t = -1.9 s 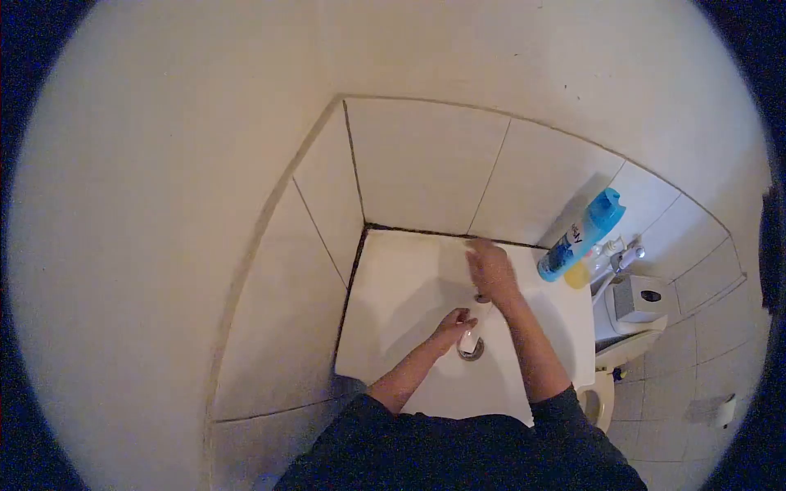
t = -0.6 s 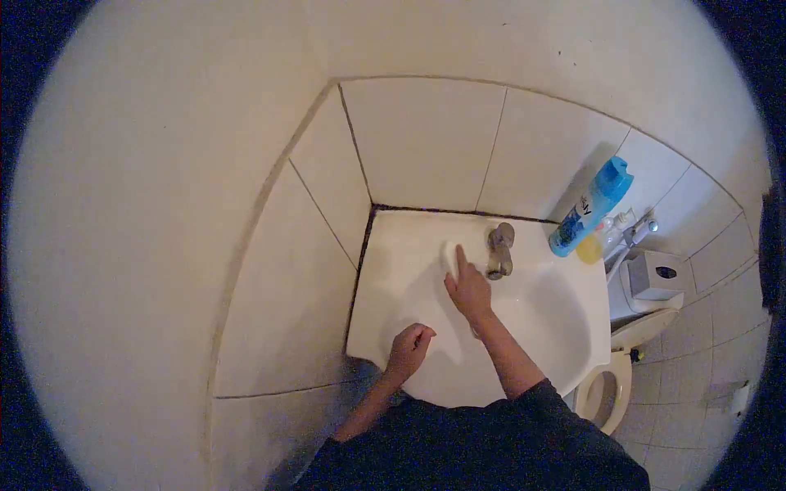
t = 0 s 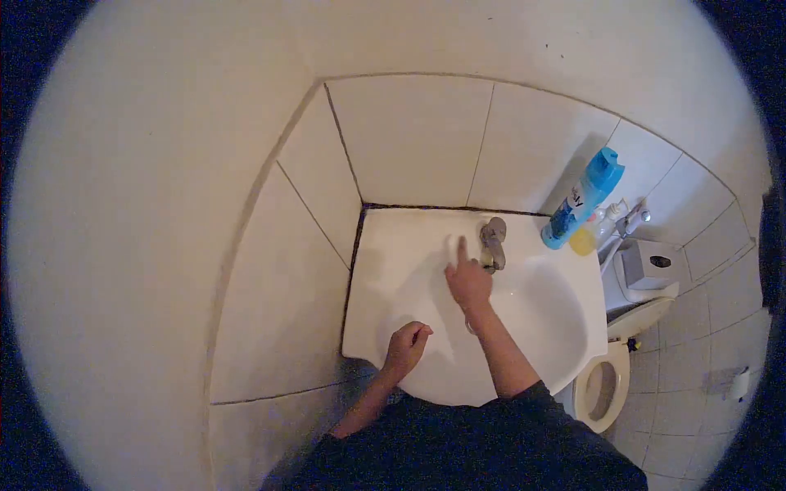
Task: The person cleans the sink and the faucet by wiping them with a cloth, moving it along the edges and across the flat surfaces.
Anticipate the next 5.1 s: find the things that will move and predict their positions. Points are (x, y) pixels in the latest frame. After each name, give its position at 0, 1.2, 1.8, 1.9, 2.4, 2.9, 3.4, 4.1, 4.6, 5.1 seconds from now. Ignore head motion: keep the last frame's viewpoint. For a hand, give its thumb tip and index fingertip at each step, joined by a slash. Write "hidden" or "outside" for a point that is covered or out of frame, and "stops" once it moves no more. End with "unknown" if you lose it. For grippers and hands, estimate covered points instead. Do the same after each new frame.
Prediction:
small white cleaning cloth: (456, 249) (463, 250) (425, 274) (426, 274) (413, 294) (412, 281) (397, 240) (378, 218) (373, 212) (376, 212)
right hand: (448, 266)/(465, 234) (450, 265)/(468, 236) (425, 285)/(441, 256) (423, 289)/(434, 258) (418, 308)/(417, 277) (417, 296)/(416, 261) (402, 256)/(397, 231) (384, 233)/(380, 209) (379, 226)/(375, 201) (381, 224)/(374, 201)

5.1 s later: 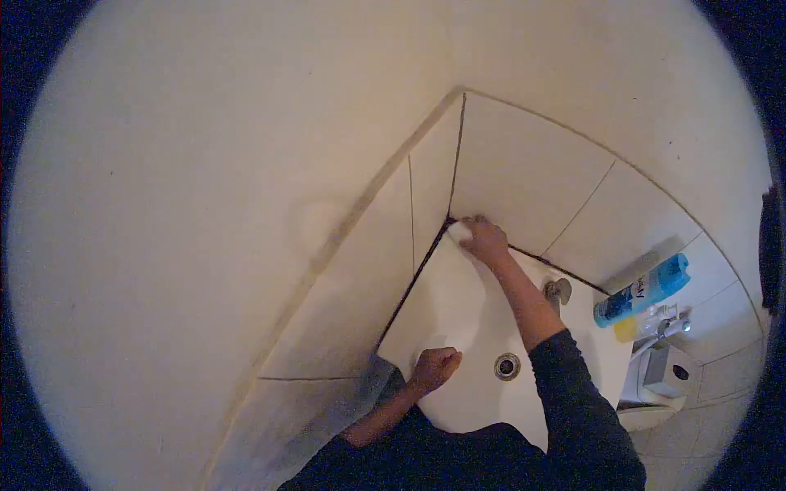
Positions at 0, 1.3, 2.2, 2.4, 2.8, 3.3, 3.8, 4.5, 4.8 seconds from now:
small white cleaning cloth: (459, 232) (436, 280) (444, 295) (451, 291) (446, 295) (451, 276) (430, 304) (463, 311) (458, 322)
left hand: (459, 352)/(452, 359) (457, 351)/(448, 359) (469, 374)/(460, 374) (470, 381)/(462, 380) (472, 385)/(464, 383) (473, 386)/(465, 383) (471, 384)/(462, 383) (469, 395)/(460, 393) (469, 399)/(458, 398)
right hand: (460, 245)/(461, 221) (439, 292)/(435, 266) (442, 309)/(445, 282) (450, 304)/(453, 276) (444, 305)/(453, 280) (441, 283)/(457, 268) (421, 307)/(432, 288) (451, 328)/(463, 305) (453, 331)/(464, 306)

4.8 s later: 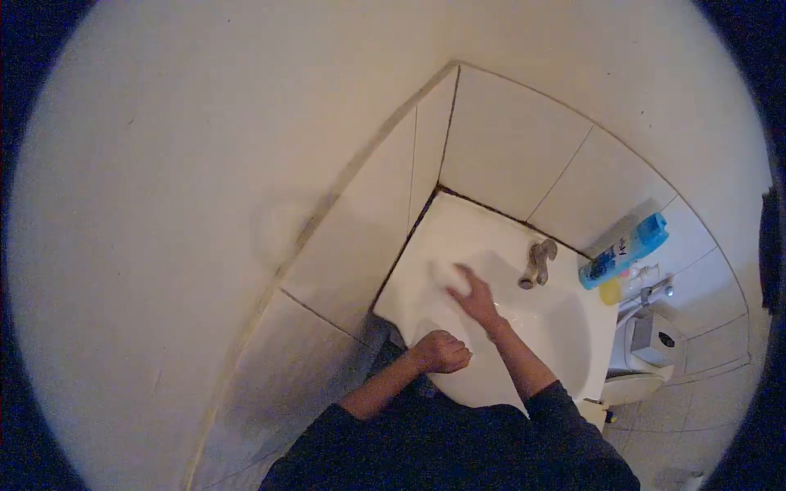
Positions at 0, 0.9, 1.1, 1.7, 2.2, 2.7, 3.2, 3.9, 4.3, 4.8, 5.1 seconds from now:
small white cleaning cloth: (451, 277) (442, 245) (457, 221) (440, 208) (466, 205) (463, 201) (446, 194) stops
left hand: (466, 354)/(455, 354) (465, 341)/(455, 342) stops
right hand: (447, 286)/(456, 263) (446, 260)/(444, 232) (454, 232)/(458, 207) (449, 217)/(447, 193) (468, 213)/(471, 192) (468, 211)/(463, 188) (456, 196)/(447, 185) (459, 194)/(449, 189) (451, 191)/(451, 189) (450, 188)/(447, 185) (450, 190)/(441, 184)

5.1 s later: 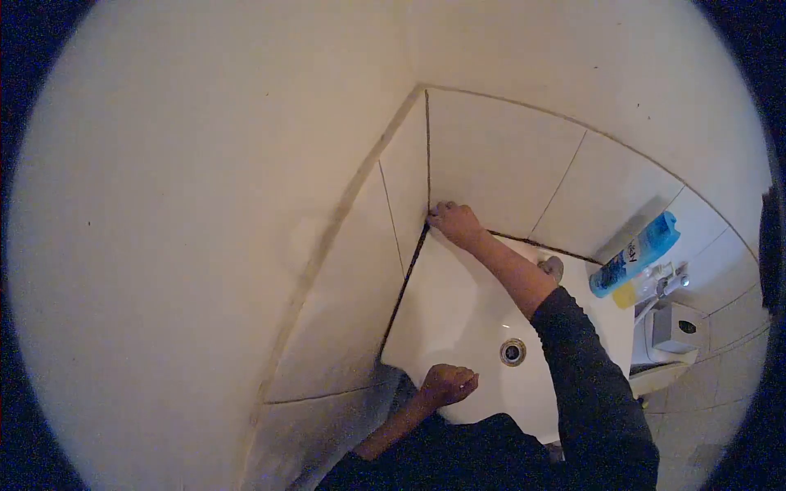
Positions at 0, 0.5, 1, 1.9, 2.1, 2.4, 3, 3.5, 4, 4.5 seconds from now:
small white cleaning cloth: (436, 225) (436, 231) (448, 226) (465, 244) (446, 263) (470, 243) (457, 241) (457, 243) (465, 239) (462, 266)
right hand: (442, 221)/(432, 216) (441, 223)/(436, 219) (456, 231)/(442, 219) (469, 258)/(456, 242) (454, 279)/(440, 257) (471, 255)/(471, 228) (460, 252)/(445, 241) (462, 252)/(449, 237) (467, 249)/(460, 230) (467, 277)/(456, 257)

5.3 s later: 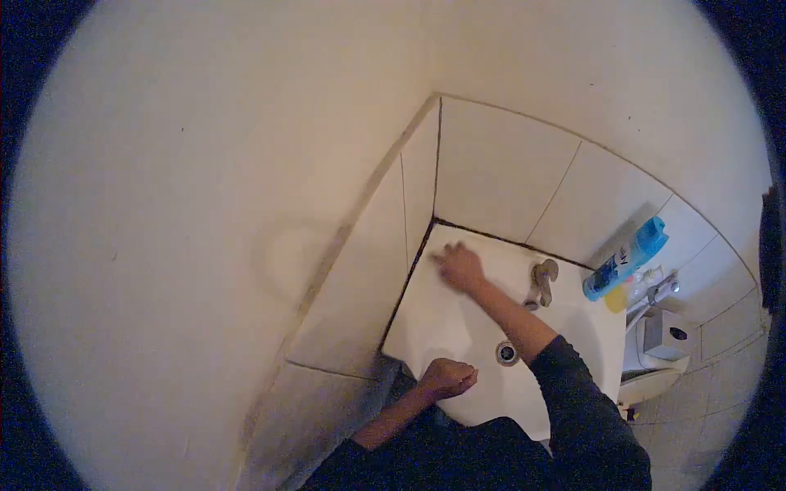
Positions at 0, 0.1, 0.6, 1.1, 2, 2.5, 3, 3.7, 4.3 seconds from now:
small white cleaning cloth: (440, 261) (426, 274) (464, 268) (485, 357) (464, 296) (450, 233) (475, 253) (474, 247) (485, 261)
left hand: (474, 372)/(463, 375) (474, 372)/(463, 375) (476, 371)/(467, 373) (482, 360)/(476, 356) (472, 304)/(456, 283) (459, 245)/(453, 225) (481, 260)/(473, 240) (484, 259)/(474, 241) (499, 277)/(495, 258)
right hand: (444, 265)/(435, 255) (436, 284)/(422, 271) (463, 283)/(461, 263) (484, 370)/(497, 355) (580, 388)/(580, 383) (544, 376)/(539, 374) (528, 376)/(524, 372) (533, 328)/(539, 312) (546, 322)/(558, 295)

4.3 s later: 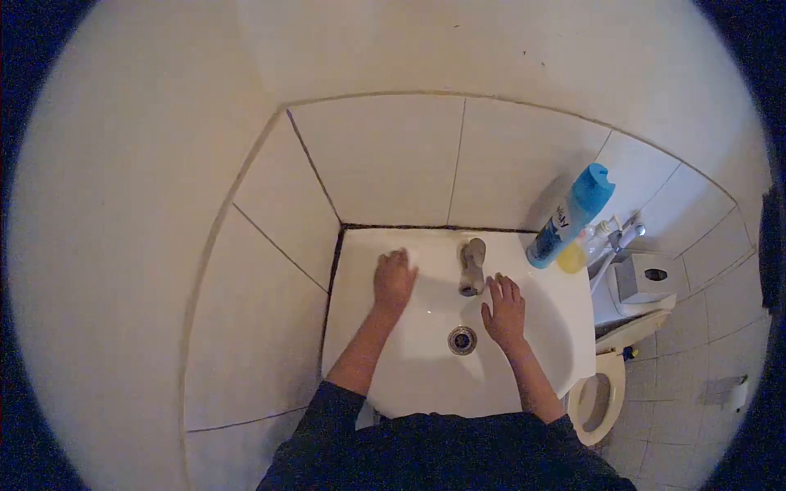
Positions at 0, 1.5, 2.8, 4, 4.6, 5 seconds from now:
small white cleaning cloth: (403, 258) (431, 268) (429, 251) (423, 239) (373, 234) (368, 233)
left hand: (423, 271)/(413, 252) (437, 278)/(428, 262) (443, 257)/(432, 247) (427, 243)/(419, 235) (390, 238)/(376, 227) (382, 237)/(367, 230)

